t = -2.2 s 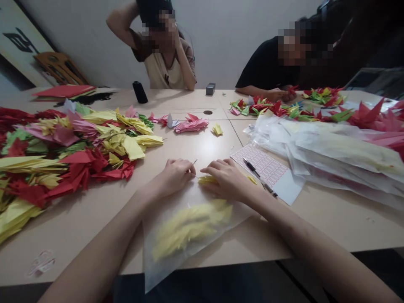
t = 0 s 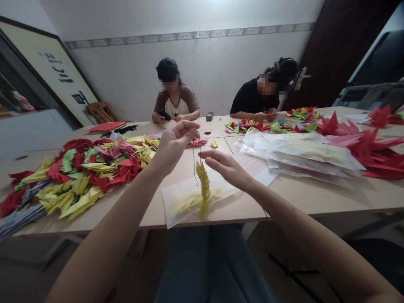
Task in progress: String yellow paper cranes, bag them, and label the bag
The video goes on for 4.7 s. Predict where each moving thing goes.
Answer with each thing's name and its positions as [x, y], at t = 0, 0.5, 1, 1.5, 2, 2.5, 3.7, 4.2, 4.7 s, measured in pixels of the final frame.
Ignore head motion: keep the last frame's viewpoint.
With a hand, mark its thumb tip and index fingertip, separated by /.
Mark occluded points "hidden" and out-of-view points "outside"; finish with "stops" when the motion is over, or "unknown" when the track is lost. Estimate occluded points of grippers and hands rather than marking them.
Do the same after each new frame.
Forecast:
string of yellow paper cranes: [205, 187] [199, 204] [217, 247] [219, 205] [212, 199] [181, 170] [186, 168] [189, 167] [189, 175]
left hand: [197, 130]/[199, 128] [170, 129]/[169, 126] unknown
right hand: [202, 163]/[197, 159] [199, 179]/[205, 184] [200, 183]/[205, 190] [208, 170]/[211, 177] [216, 144]/[217, 150] [254, 130]/[256, 134] [231, 147]/[227, 159] [226, 149]/[228, 160] [210, 156]/[210, 164]

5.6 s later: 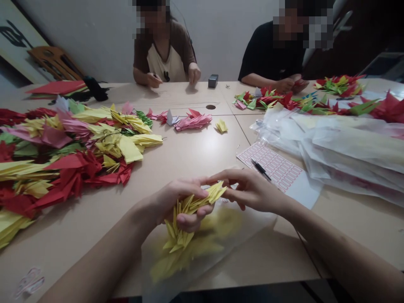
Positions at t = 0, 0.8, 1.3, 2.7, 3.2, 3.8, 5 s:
string of yellow paper cranes: [188, 215] [217, 204] [234, 208] [223, 190] [215, 197] [220, 202] [209, 222]
left hand: [210, 196]/[227, 187] [218, 172]/[228, 183] [244, 229]/[253, 216] [219, 175]/[236, 191] [221, 170]/[244, 197] [219, 176]/[243, 198] [222, 172]/[234, 186]
right hand: [219, 190]/[205, 182] [239, 152]/[234, 155] [246, 147]/[240, 152] [250, 142]/[245, 145] [249, 146]/[241, 150] [241, 149]/[237, 154] [235, 159]/[230, 162]

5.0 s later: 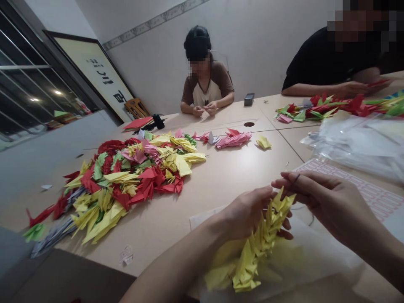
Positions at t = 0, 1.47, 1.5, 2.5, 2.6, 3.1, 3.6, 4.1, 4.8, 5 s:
string of yellow paper cranes: [263, 237] [252, 237] [251, 237] [232, 233] [231, 232] [218, 211] [224, 219] [227, 234] [230, 223] [231, 216]
left hand: [273, 188]/[289, 205] [277, 190]/[299, 206] [276, 190]/[300, 206] [272, 201]/[279, 214] [271, 200]/[281, 213] [238, 174]/[247, 178] [242, 181]/[250, 186] [268, 200]/[274, 231] [249, 184]/[259, 189] [220, 173]/[225, 172]
right hand: [287, 175]/[281, 179] [288, 171]/[282, 174] [288, 171]/[281, 175] [320, 149]/[315, 149] [327, 146]/[323, 146] [400, 132]/[395, 128] [277, 203]/[262, 184] [270, 207]/[263, 206] [287, 178]/[287, 173] [267, 207]/[260, 185]

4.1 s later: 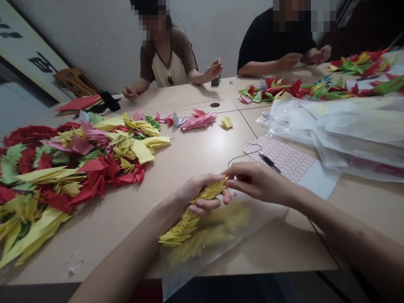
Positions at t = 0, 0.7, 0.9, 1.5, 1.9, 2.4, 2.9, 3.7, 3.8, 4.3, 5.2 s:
string of yellow paper cranes: [191, 215] [193, 205] [193, 198] [194, 190] [197, 182] [228, 178] [234, 178] [222, 177] stops
left hand: [224, 178]/[227, 204] [207, 164]/[214, 168] [180, 157]/[183, 155] [166, 158]/[174, 155] [172, 157]/[178, 150] [160, 145]/[162, 145] [156, 145]/[155, 130] [208, 178]/[214, 177] [208, 177]/[213, 177] [206, 176]/[210, 177] [211, 181]/[218, 177]
right hand: [226, 184]/[221, 184] [240, 155]/[241, 151] [221, 184]/[217, 165] [206, 215]/[203, 211] [214, 195]/[210, 191] [243, 181]/[239, 179] [250, 168]/[258, 166] [231, 179]/[229, 178] stops

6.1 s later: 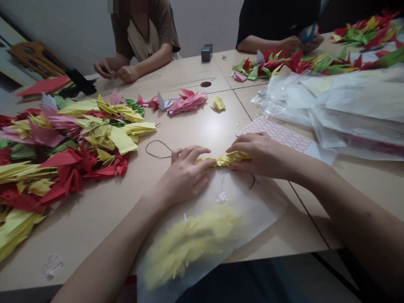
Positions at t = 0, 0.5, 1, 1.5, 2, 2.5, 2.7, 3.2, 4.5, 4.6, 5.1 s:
string of yellow paper cranes: [222, 160] [221, 159] [221, 159] [222, 161] [224, 161] [227, 161] [231, 160] [233, 158] [237, 157] [236, 157] [233, 157]
left hand: [206, 173]/[216, 164] [209, 173]/[216, 159] [209, 174]/[219, 160] [212, 174]/[219, 166] [217, 178]/[223, 165] [218, 178]/[229, 168] [216, 178]/[228, 171] [223, 166]/[234, 158] [232, 165]/[241, 162] [230, 166]/[237, 163] [226, 165]/[235, 156]
right hand: [232, 163]/[229, 158] [233, 161]/[228, 160] [230, 163]/[226, 161] [232, 166]/[223, 150] [237, 164]/[228, 154] [241, 168]/[236, 161] [244, 167]/[238, 161] [249, 160]/[237, 150] [252, 157]/[238, 151] [254, 157]/[238, 148] [264, 159]/[246, 155]

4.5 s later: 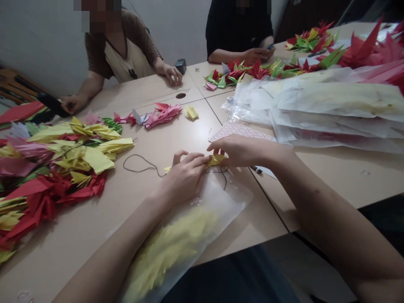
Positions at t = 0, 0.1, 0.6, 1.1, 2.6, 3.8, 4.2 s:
string of yellow paper cranes: [208, 162] [208, 162] [206, 162] [205, 161] [180, 176] [187, 168] [182, 168]
left hand: [203, 171]/[212, 166] [201, 171]/[209, 167] [198, 171]/[206, 161] [204, 173]/[219, 159] [150, 182]/[158, 180] [150, 165]/[150, 170] [151, 167]/[152, 171]
right hand: [221, 161]/[209, 156] [223, 160]/[210, 153] [232, 161]/[217, 159] [221, 163]/[216, 162] [175, 186]/[172, 172] [204, 170]/[196, 154] [185, 176]/[179, 156]

